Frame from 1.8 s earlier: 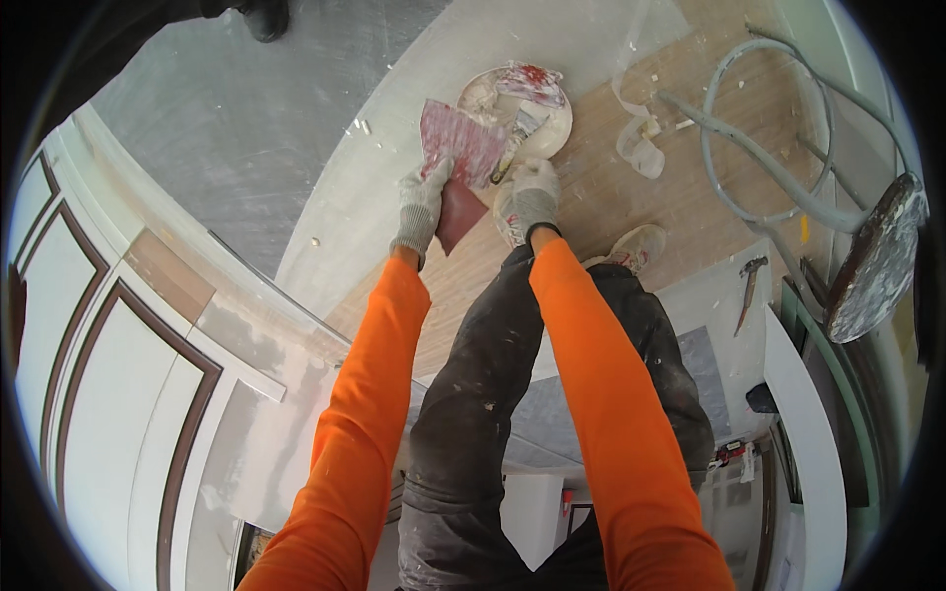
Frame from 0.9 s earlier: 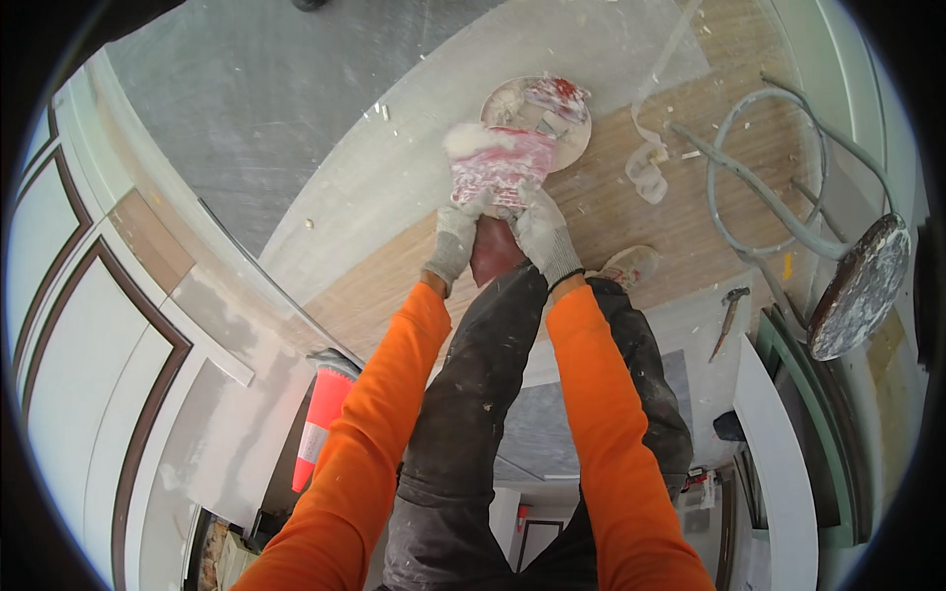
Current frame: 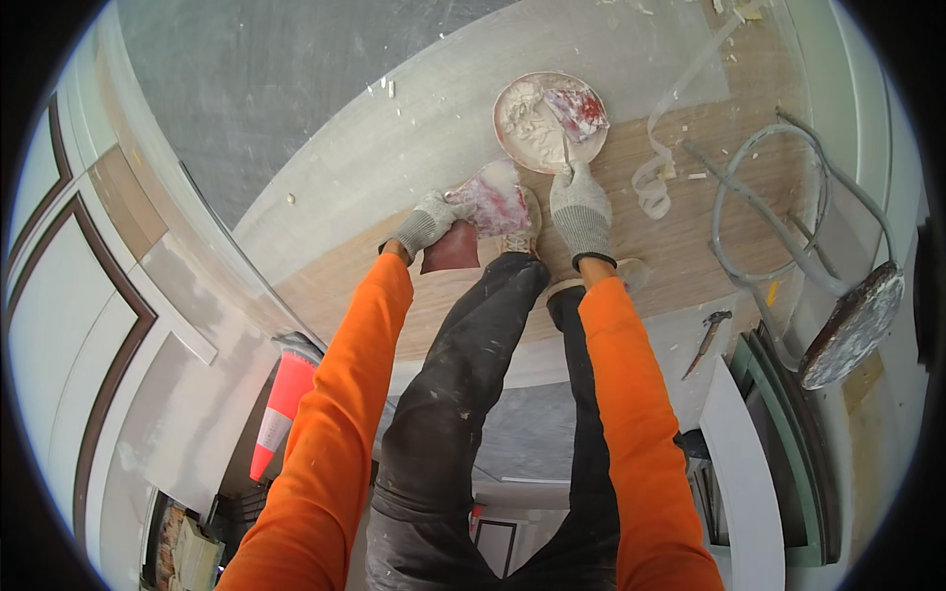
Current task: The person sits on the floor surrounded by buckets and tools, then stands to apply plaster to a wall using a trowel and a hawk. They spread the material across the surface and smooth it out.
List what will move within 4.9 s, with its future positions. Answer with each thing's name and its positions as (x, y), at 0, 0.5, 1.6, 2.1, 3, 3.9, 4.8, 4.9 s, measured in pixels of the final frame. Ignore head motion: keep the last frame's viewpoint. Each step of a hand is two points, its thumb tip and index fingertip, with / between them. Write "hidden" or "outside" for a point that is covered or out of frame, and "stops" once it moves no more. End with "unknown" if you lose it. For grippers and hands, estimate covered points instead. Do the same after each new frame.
wide pink plaster-stained spreader: (492, 201) (535, 174) (520, 161) (512, 177) (509, 174) (491, 253) outside outside
small dark red scraper: (452, 248) (500, 221) (476, 219) (451, 226) (446, 249) (429, 343) outside outside
metal putty knife: (566, 152) (553, 103) (544, 136) (580, 139) (588, 171) (590, 175) (590, 175) hidden
left hand: (482, 205)/(470, 213) (522, 177)/(510, 154) (508, 176)/(498, 170) (472, 173)/(480, 177) (461, 183)/(473, 176) (432, 279)/(443, 252) outside outside
right hand: (573, 174)/(586, 169) (556, 113)/(560, 116) (580, 140)/(556, 125) (612, 160)/(594, 136) (634, 207)/(620, 185) (701, 283)/(697, 261) (667, 421)/(636, 376) (696, 482)/(679, 432)

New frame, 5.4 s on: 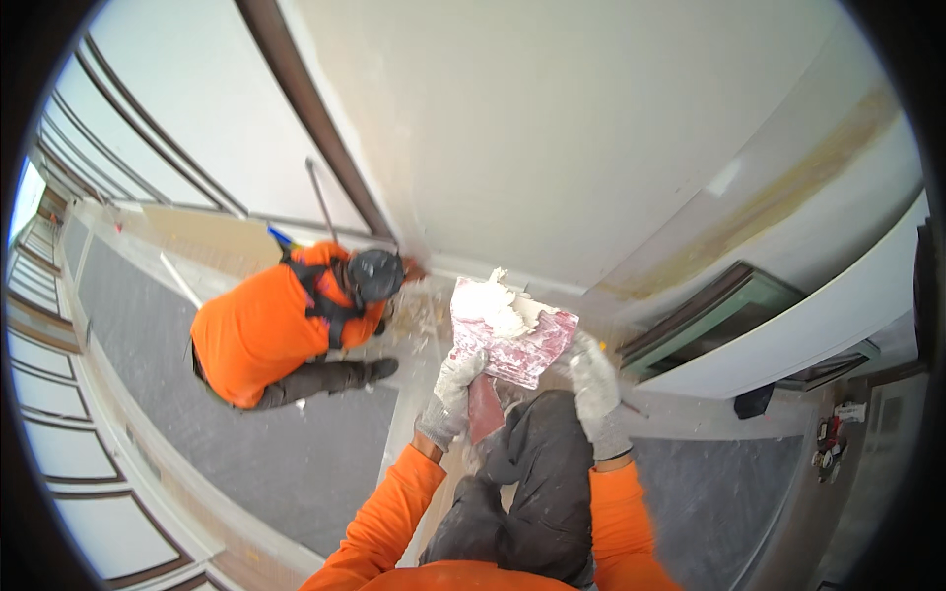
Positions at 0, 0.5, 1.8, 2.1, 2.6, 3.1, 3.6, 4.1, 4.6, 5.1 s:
wide pink plaster-stained spreader: (510, 332) (727, 10) hidden hidden hidden hidden hidden hidden hidden hidden
small dark red scraper: (485, 409) (722, 66) (340, 252) (339, 237) (294, 240) (297, 253) (316, 307) (330, 312) (269, 323) (304, 325)
left hand: (479, 360)/(487, 347) outside/(699, 6) (316, 193)/(332, 201) (328, 164)/(343, 174) (279, 158)/(300, 166) (281, 187)/(299, 191) (290, 252)/(305, 260) (319, 263)/(330, 263) (253, 285)/(268, 281) (282, 290)/(295, 285)
right hand: (572, 356)/(566, 333) (763, 70)/(748, 63) unknown

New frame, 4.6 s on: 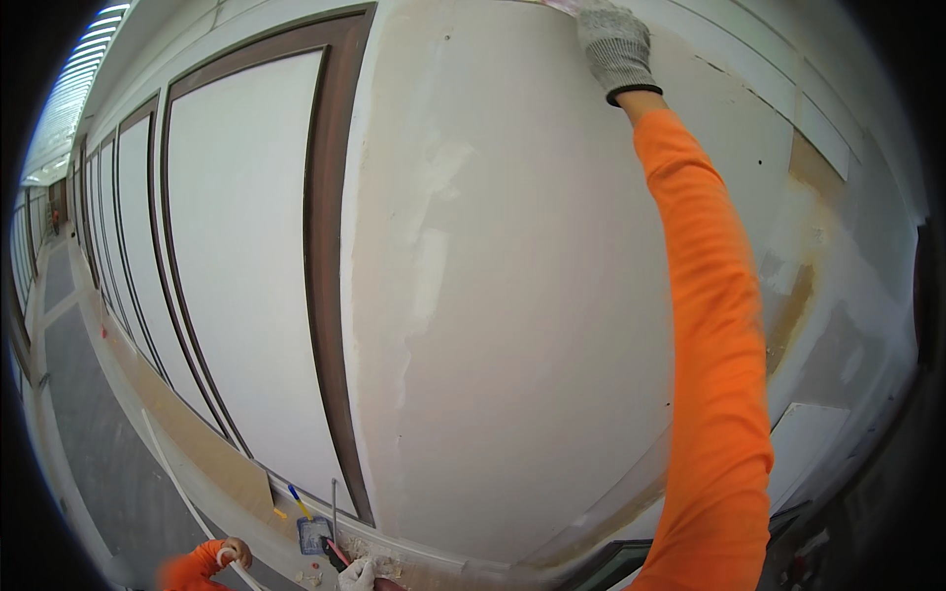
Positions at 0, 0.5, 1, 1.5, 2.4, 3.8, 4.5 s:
wide pink plaster-stained spreader: (569, 6) (651, 25) (494, 19) outside outside outside hidden
small dark red scraper: (387, 585) (398, 585) (398, 585) outside (396, 578) outside outside
left hand: (375, 563)/(382, 561) (382, 564)/(388, 561) (362, 555)/(370, 552) (354, 565)/(362, 562) (376, 556)/(385, 555) (350, 587)/(360, 583) (350, 577)/(357, 572)
right hand: (586, 19)/(592, 17) (644, 27)/(649, 22) outside (617, 3)/(626, 4) (512, 13)/(505, 3) outside outside

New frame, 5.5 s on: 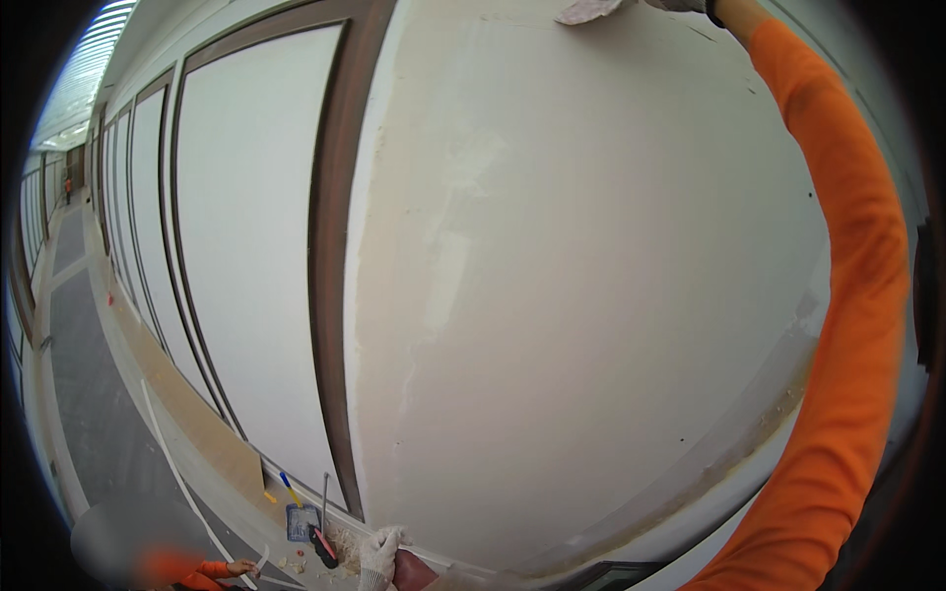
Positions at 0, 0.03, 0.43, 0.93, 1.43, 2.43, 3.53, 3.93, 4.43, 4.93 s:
wide pink plaster-stained spreader: (588, 10) (611, 14) (806, 94) (783, 139) (777, 113) (860, 148) (773, 131) (847, 136) (796, 112) (720, 91)
small dark red scraper: (412, 570) (414, 570) (403, 573) (423, 565) (435, 575) (443, 582) outside (432, 588) (453, 565) outside
left hand: (395, 533)/(403, 534) (396, 532)/(404, 534) (390, 544)/(395, 542) (412, 524)/(421, 527) (423, 526)/(432, 529) (436, 536)/(442, 540) (418, 555)/(425, 560) (427, 553)/(434, 557) (450, 525)/(458, 529) (439, 559)/(448, 560)
right hand: outside outside (822, 117)/(825, 104) (802, 164)/(806, 149) (771, 69)/(773, 73) (841, 149)/(848, 148) (801, 160)/(796, 134) (844, 119)/(846, 138) (717, 40)/(702, 11) (763, 125)/(748, 98)

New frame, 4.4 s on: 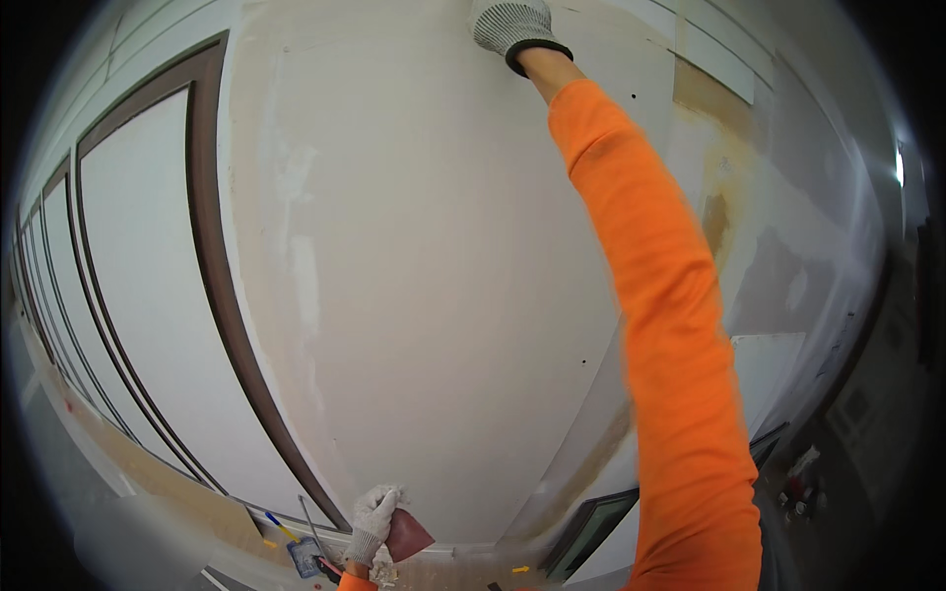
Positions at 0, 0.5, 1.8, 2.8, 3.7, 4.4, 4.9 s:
wide pink plaster-stained spreader: (602, 28) (506, 37) (439, 9) hidden outside (646, 54) (663, 37)
small dark red scraper: (408, 536) (407, 571) (389, 557) (385, 541) hidden (409, 544) (384, 549)
left hand: (390, 498)/(400, 501) (393, 534)/(403, 533) (368, 516)/(378, 515) (360, 509)/(369, 509) (325, 573)/(329, 568) (393, 513)/(399, 514) (369, 519)/(376, 522)
right hand: outside (557, 52)/(538, 33) (467, 17)/(468, 4) outside (531, 1)/outside (665, 69)/(672, 56) (650, 16)/(663, 15)

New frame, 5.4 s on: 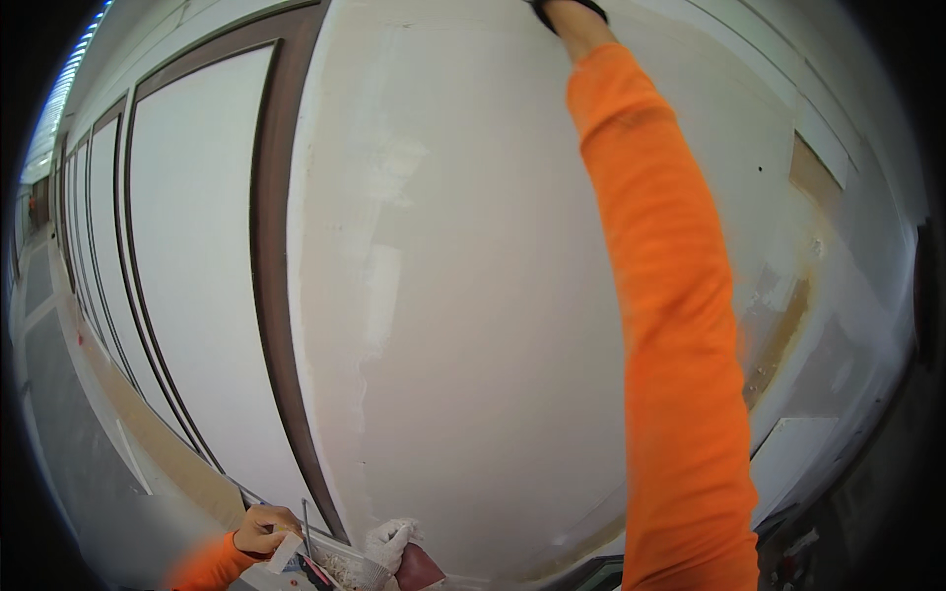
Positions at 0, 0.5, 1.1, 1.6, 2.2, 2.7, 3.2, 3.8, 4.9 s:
wide pink plaster-stained spreader: hidden hidden outside hidden hidden (733, 22) (697, 23) hidden (381, 218)
small dark red scraper: (418, 567) outside outside outside outside outside outside outside outside
left hand: (404, 528)/(413, 528) (352, 555)/(359, 554) (355, 560)/(364, 561) (342, 567)/(352, 568) outside (337, 565)/(344, 568) (343, 562)/(352, 564) (340, 589)/(348, 589) outside
right hand: outside outside outside outside outside (732, 44)/(727, 27) (696, 5)/(702, 3) outside (382, 257)/(370, 241)

